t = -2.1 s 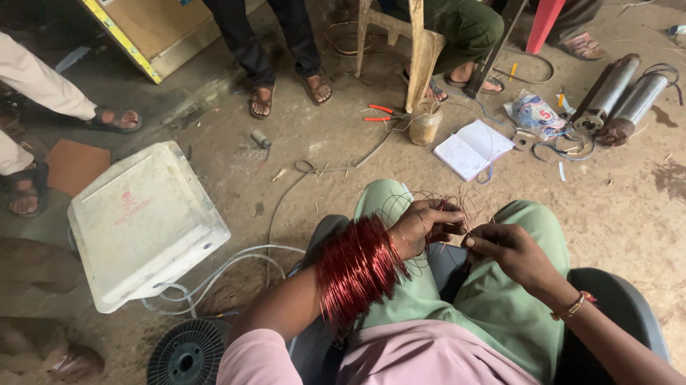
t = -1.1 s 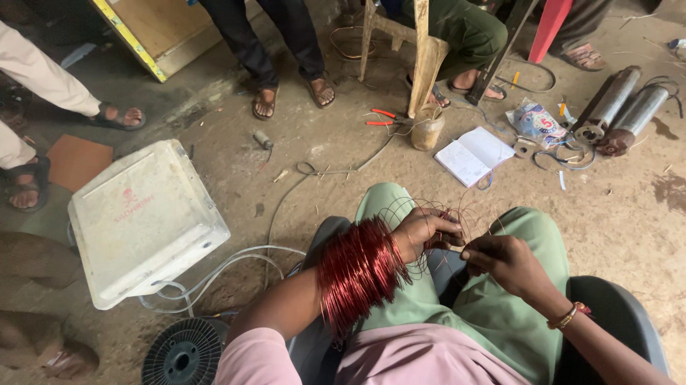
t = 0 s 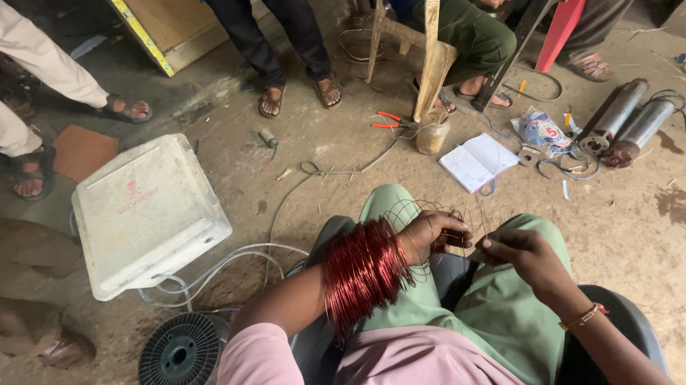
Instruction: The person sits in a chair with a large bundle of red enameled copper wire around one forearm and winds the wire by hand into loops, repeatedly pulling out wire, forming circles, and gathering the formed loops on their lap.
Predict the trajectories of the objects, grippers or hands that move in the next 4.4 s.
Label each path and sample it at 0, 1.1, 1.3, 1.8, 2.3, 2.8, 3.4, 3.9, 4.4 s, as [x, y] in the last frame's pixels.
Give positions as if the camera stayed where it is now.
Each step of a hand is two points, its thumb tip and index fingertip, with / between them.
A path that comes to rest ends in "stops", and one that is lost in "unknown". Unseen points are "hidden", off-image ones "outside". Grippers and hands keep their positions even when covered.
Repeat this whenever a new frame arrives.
right hand: [489, 244]/[484, 249] [524, 221]/[514, 224] [590, 195]/[572, 199] [638, 191]/[617, 194] [605, 197]/[589, 200] [470, 261]/[467, 256] [501, 236]/[497, 231] [525, 223]/[522, 219] [469, 259]/[469, 253]

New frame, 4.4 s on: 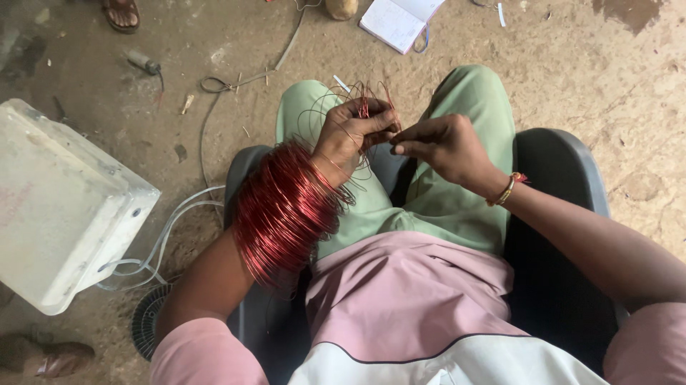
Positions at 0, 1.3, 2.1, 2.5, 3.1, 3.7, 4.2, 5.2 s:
coil of red enameled copper wire: [288, 212] [289, 212] [288, 212] [294, 219] [299, 217] [296, 211] [299, 216] [315, 130]
left hand: [388, 112]/[388, 109] [390, 112]/[391, 114] [383, 105]/[384, 105] [398, 116]/[400, 115] [402, 117]/[400, 115] [391, 117]/[396, 113] [397, 114]/[400, 116] [363, 83]/[368, 86]
right hand: [403, 146]/[402, 138] [397, 146]/[397, 149] [457, 81]/[451, 76] [415, 134]/[415, 127] [411, 140]/[411, 143] [430, 109]/[425, 94] [430, 77]/[428, 74] [397, 101]/[393, 96]

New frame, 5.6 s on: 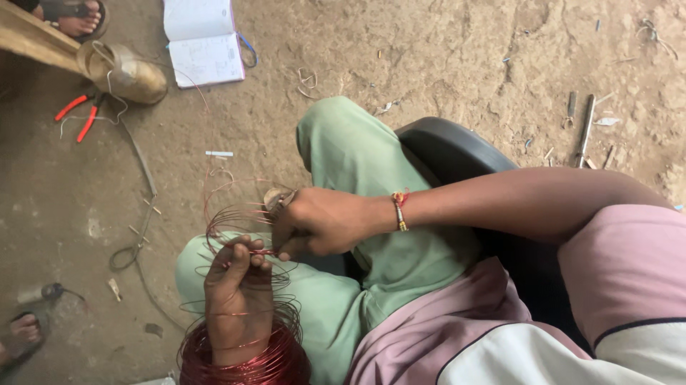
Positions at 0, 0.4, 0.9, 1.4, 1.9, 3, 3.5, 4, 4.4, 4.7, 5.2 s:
coil of red enameled copper wire: [244, 361] [246, 356] [247, 354] [250, 360] [261, 371] [303, 370] [306, 377] [305, 374] [305, 368] [305, 370] [306, 378]
left hand: [238, 249]/[245, 240] [235, 249]/[242, 238] [242, 245]/[246, 234] [247, 240]/[250, 235] [263, 223]/[269, 216] [304, 235]/[303, 226] [296, 244]/[300, 236] [297, 244]/[297, 239] [307, 238]/[305, 234] [301, 239]/[301, 233] [288, 245]/[288, 239]
right hand: [288, 262]/[282, 253] [284, 256]/[279, 244] [281, 249]/[277, 241] [282, 250]/[277, 240] [298, 234]/[293, 218] [326, 209]/[320, 196] [332, 166]/[323, 156] [329, 182]/[319, 172] [335, 245]/[329, 235] [335, 233]/[331, 223] [350, 128]/[340, 121]

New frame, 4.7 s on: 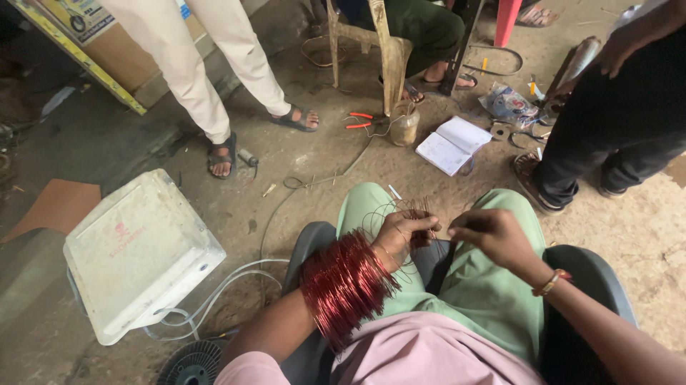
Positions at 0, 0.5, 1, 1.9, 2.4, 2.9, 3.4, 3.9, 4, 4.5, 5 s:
right hand: [454, 233]/[455, 230] [530, 178]/[526, 174] [544, 173]/[537, 172] [516, 192]/[517, 191] [554, 179]/[553, 186] [506, 197]/[507, 195] [455, 239]/[458, 236] [478, 220]/[478, 215] [498, 203]/[499, 199] [453, 243]/[454, 238] [512, 194]/[516, 190]

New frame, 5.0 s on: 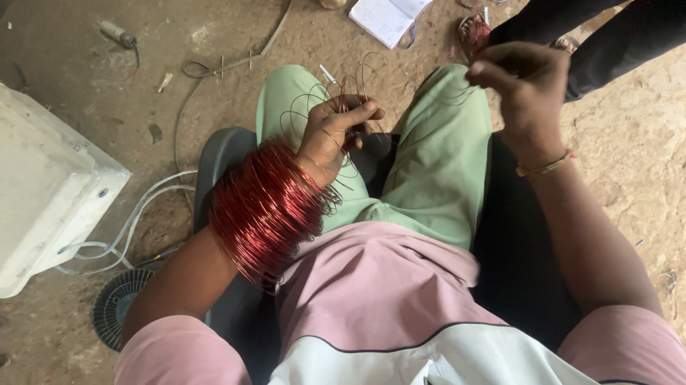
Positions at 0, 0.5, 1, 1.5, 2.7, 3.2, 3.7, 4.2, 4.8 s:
coil of red enameled copper wire: [269, 213] [268, 211] [270, 212] [270, 213] [271, 212] [271, 212] [273, 212] [279, 203] [275, 208]
right hand: [469, 68]/[473, 61] [441, 92]/[442, 83] [391, 139]/[393, 134] [392, 135]/[392, 130] [467, 70]/[469, 60] [469, 69]/[472, 61] [395, 133]/[395, 123] [394, 132]/[394, 121] [417, 114]/[416, 106]

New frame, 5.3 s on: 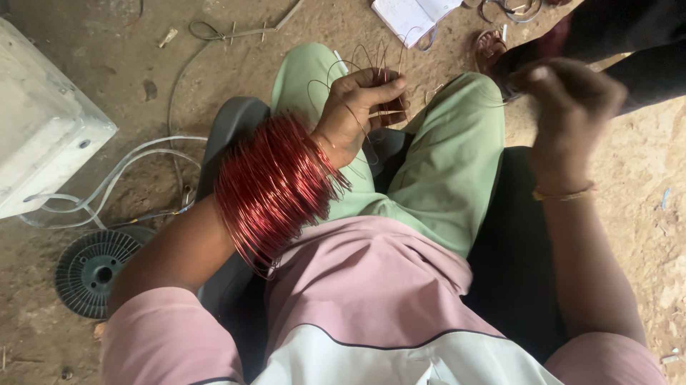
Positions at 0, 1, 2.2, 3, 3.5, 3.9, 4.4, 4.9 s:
coil of red enameled copper wire: [278, 189] [283, 194] [279, 193] [278, 192] [266, 193] [264, 194] [262, 192] [261, 199]
left hand: [400, 83]/[401, 86] [396, 88]/[399, 90] [399, 96]/[403, 98] [395, 77]/[398, 78] [373, 57]/[374, 61] [356, 61]/[359, 65] [357, 65]/[360, 70] [360, 72]/[369, 76]
right hand: [535, 74]/[531, 70] [471, 101]/[471, 100] [413, 130]/[415, 124] [478, 23]/[486, 5] outside [449, 33]/outside [427, 71]/[423, 40] [438, 71]/[435, 36]

